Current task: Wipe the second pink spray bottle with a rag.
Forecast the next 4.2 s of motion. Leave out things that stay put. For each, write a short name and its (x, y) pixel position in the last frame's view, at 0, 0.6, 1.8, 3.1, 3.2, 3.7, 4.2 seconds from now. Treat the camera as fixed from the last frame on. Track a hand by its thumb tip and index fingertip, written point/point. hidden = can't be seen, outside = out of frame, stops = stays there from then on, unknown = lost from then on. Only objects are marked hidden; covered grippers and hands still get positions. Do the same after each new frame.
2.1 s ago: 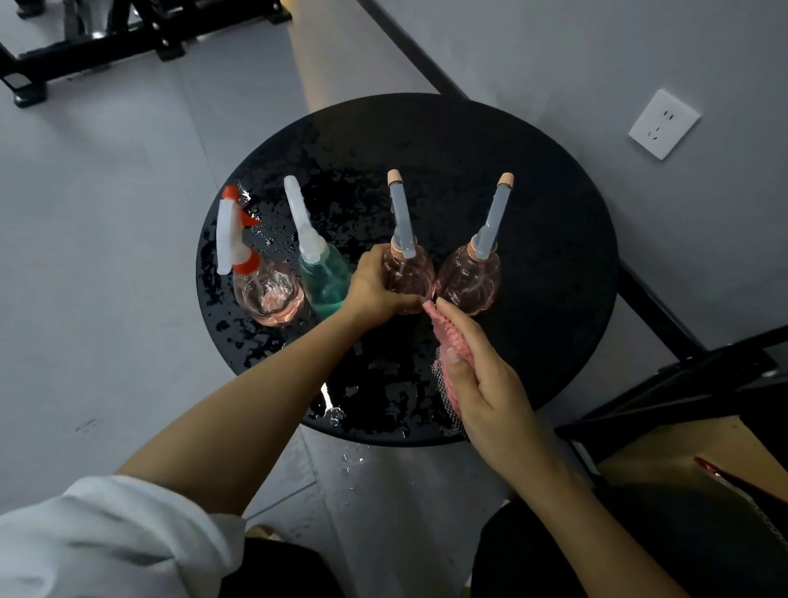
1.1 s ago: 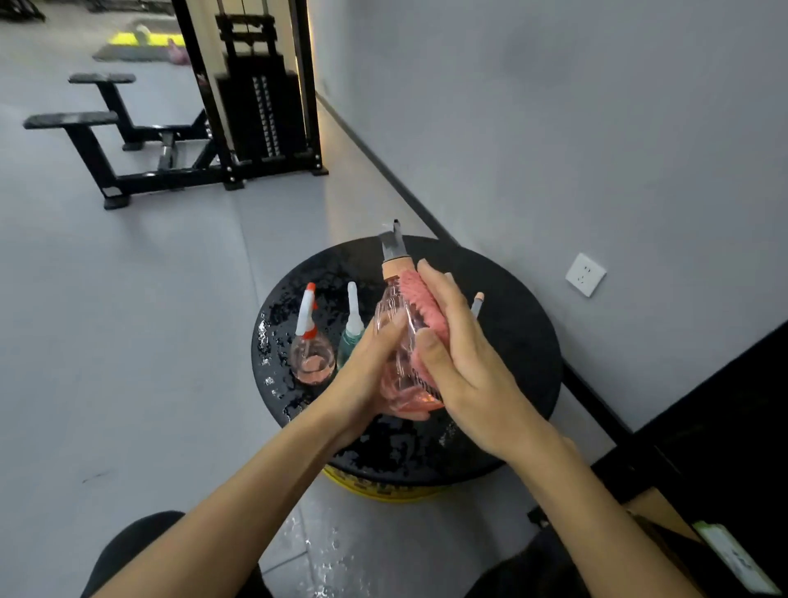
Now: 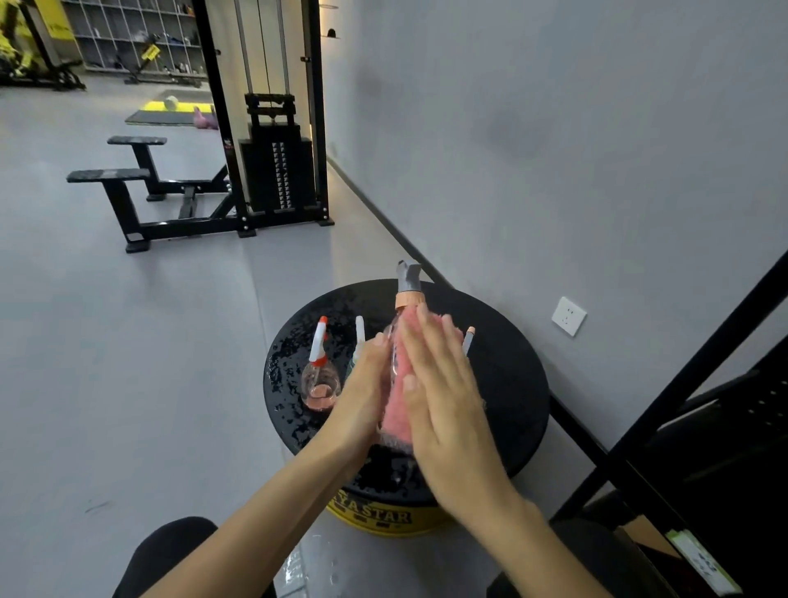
pink spray bottle with grey trigger head: (401, 358) (412, 382) (407, 364) (402, 366) (410, 378) (402, 367) (405, 352)
pink rag: (405, 376) (411, 361) (421, 371) (406, 394) (420, 364) (408, 385) (399, 400)
left hand: (391, 329)/(434, 328) (401, 338)/(443, 332) (402, 328)/(446, 330) (397, 340)/(442, 343) (401, 343)/(448, 342) (392, 340)/(438, 347) (386, 345)/(430, 353)
right hand: (412, 367)/(409, 306) (420, 344)/(418, 290) (423, 358)/(435, 299) (411, 395)/(412, 327) (425, 352)/(428, 295) (414, 376)/(418, 311) (400, 404)/(400, 336)

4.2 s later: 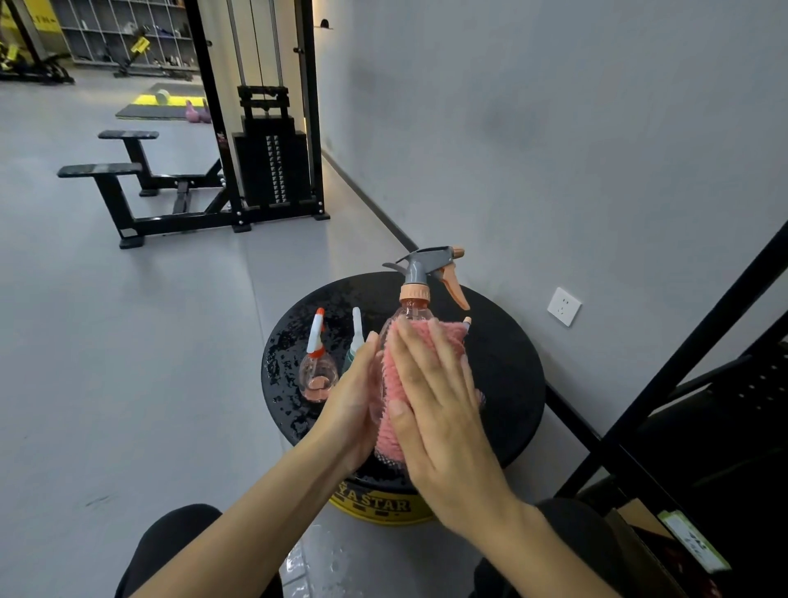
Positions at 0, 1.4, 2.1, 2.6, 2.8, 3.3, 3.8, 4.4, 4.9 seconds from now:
pink spray bottle with grey trigger head: (401, 339) (424, 385) (418, 393) (420, 392) (435, 386) (430, 382) (435, 385) (432, 392) (435, 395)
pink rag: (396, 385) (425, 307) (433, 279) (437, 281) (448, 282) (436, 276) (429, 287) (428, 300) (437, 305)
left hand: (382, 332)/(426, 340) (396, 347)/(441, 359) (387, 346)/(427, 349) (390, 349)/(436, 351) (393, 353)/(445, 369) (395, 355)/(450, 370) (424, 381)/(461, 382) (428, 377)/(467, 383) (434, 368)/(465, 382)
right hand: (397, 389)/(396, 322) (436, 286)/(439, 240) (393, 321)/(400, 256) (401, 322)/(410, 257) (418, 294)/(432, 241) (409, 286)/(420, 239) (427, 299)/(437, 250) (425, 324)/(428, 270) (418, 325)/(408, 278)

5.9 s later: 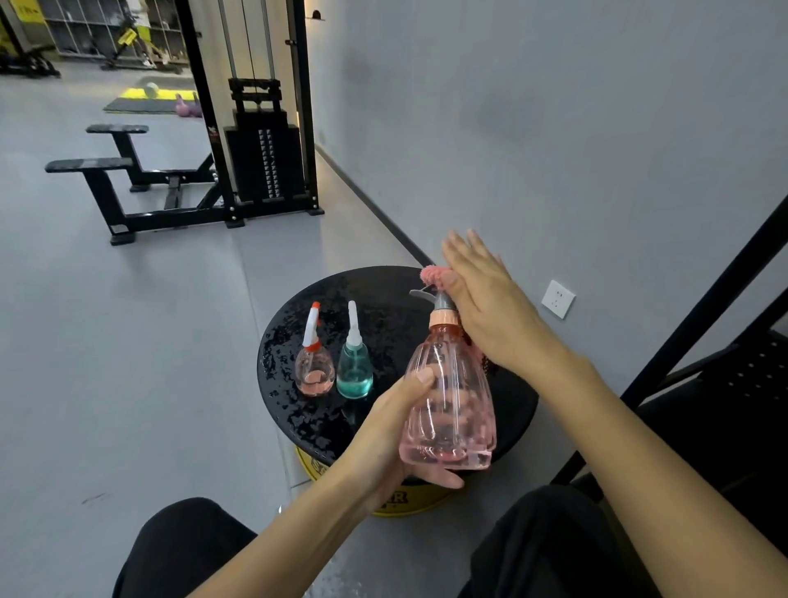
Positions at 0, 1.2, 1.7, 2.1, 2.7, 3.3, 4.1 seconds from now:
pink spray bottle with grey trigger head: (447, 376) (407, 359) (405, 364) (405, 365) (404, 362) (404, 359) (392, 356)
pink rag: (437, 279) (428, 341) (413, 317) (413, 325) (416, 344) (419, 349) (406, 370)
left hand: (440, 378)/(468, 374) (392, 341)/(430, 347) (394, 341)/(434, 343) (400, 344)/(438, 339) (397, 343)/(436, 354) (400, 341)/(432, 336) (377, 345)/(417, 345)
right hand: (443, 272)/(444, 236) (438, 354)/(411, 303) (416, 332)/(416, 276) (413, 325)/(413, 276) (419, 322)/(416, 270) (423, 329)/(420, 279) (410, 353)/(408, 293)

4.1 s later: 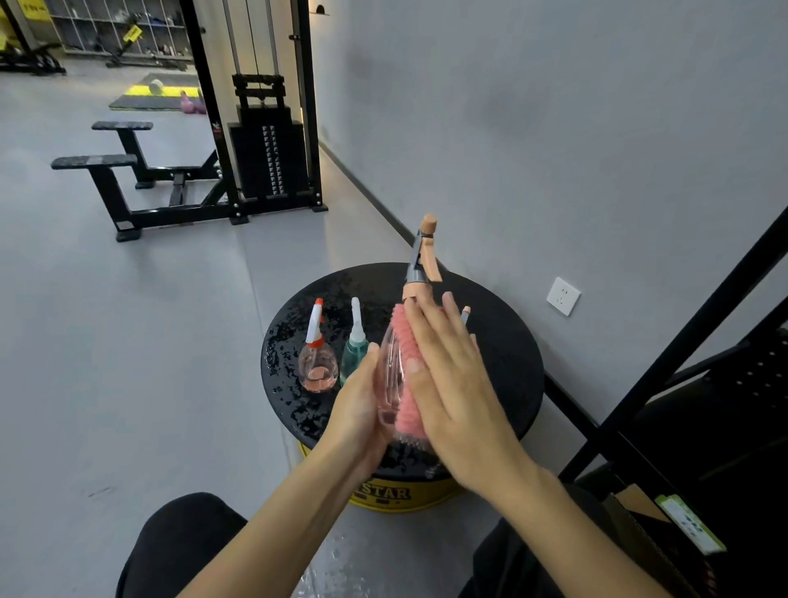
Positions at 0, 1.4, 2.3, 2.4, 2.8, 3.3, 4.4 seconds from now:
pink spray bottle with grey trigger head: (395, 353) (395, 359) (419, 401) (401, 378) (414, 391) (423, 382) (437, 398)
pink rag: (409, 367) (406, 365) (419, 345) (411, 355) (421, 342) (429, 313) (404, 291)
left hand: (379, 342)/(420, 342) (391, 340)/(432, 340) (396, 354)/(442, 367) (390, 348)/(432, 350) (398, 352)/(437, 348) (398, 353)/(448, 371) (417, 361)/(456, 380)
right hand: (413, 350)/(411, 289) (398, 351)/(418, 283) (415, 314)/(443, 267) (405, 336)/(435, 275) (410, 332)/(445, 273) (432, 295)/(441, 250) (394, 303)/(398, 240)

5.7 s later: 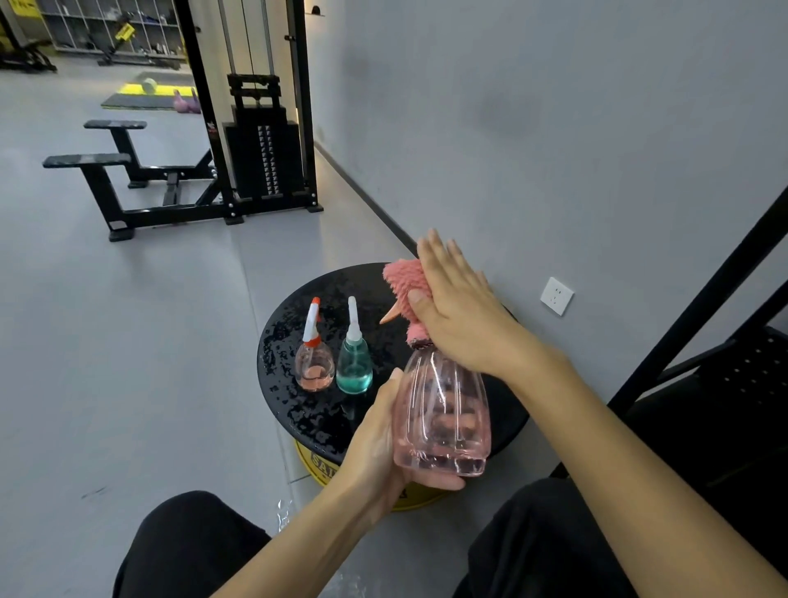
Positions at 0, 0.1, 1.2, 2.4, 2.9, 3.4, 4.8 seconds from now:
pink spray bottle with grey trigger head: (438, 387) (430, 390) (399, 385) (401, 345) (398, 350) (406, 348) (404, 364)
pink rag: (409, 291) (405, 303) (400, 357) (402, 384) (398, 400) (408, 400) (449, 388)
left hand: (408, 372)/(459, 377) (402, 370)/(447, 372) (374, 358)/(419, 365) (384, 349)/(433, 351) (385, 356)/(427, 358) (393, 351)/(435, 357) (414, 387)/(397, 364)
right hand: (410, 290)/(422, 235) (407, 313)/(413, 255) (413, 376)/(403, 297) (400, 382)/(412, 313) (400, 399)/(408, 329) (395, 404)/(419, 331) (448, 373)/(442, 348)

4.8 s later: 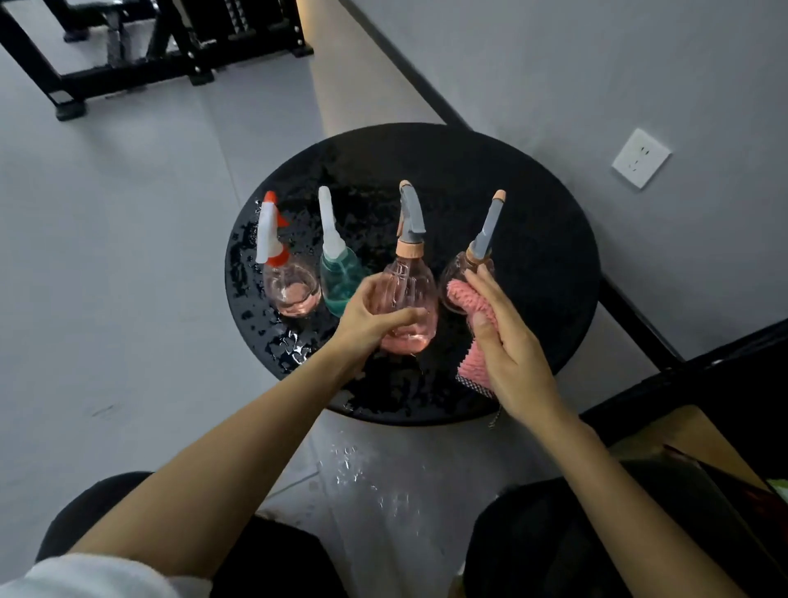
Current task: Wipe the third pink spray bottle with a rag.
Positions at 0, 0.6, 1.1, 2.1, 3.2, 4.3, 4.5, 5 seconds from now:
pink spray bottle with grey trigger head: (408, 287) (408, 269) (413, 251) stops
pink spray bottle with grey trigger head: (469, 265) (469, 265) (469, 265) (555, 268) hidden hidden hidden hidden
pink rag: (474, 335) (494, 318) (508, 315) (565, 297) (393, 348) (308, 432) (359, 350) (347, 350)
left hand: (422, 322)/(399, 286) (414, 306)/(401, 260) (440, 313)/(430, 284) (495, 320)/(487, 275) (411, 285)/(449, 277) (268, 283)/(413, 277) (314, 322)/(427, 301) (327, 330)/(446, 351)
right hand: (472, 311)/(464, 271) (505, 285)/(494, 259) (520, 282)/(509, 255) (587, 265)/(570, 237) (401, 400)/(405, 269) (306, 525)/(271, 322) (326, 393)/(379, 145) (344, 348)/(326, 146)

